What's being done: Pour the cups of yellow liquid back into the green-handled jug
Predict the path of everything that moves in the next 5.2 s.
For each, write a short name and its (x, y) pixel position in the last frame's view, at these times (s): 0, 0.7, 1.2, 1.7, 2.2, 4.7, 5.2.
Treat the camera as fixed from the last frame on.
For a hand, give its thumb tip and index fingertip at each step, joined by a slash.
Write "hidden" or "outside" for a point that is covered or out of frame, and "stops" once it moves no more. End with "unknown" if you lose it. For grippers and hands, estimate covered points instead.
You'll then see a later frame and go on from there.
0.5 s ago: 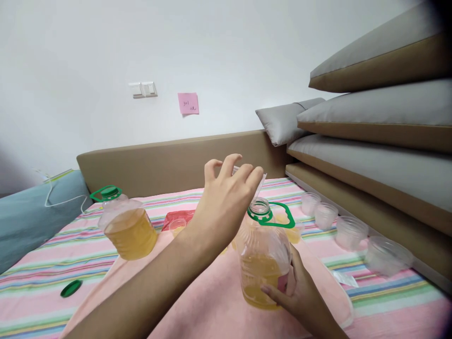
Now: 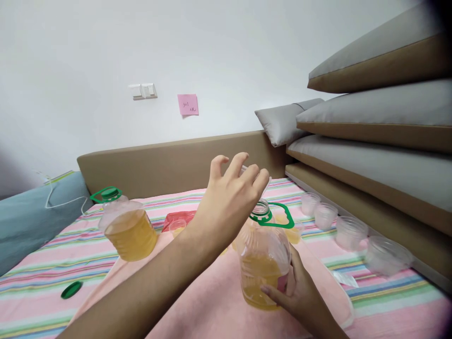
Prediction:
small clear plastic cup: (251, 184) (250, 181) (250, 180) (250, 180) (250, 180) (265, 183) hidden
left hand: (238, 183)/(261, 175) (235, 184)/(265, 179) (237, 185)/(266, 181) (236, 184)/(267, 179) (237, 183)/(263, 182) (253, 180)/(268, 184) unknown

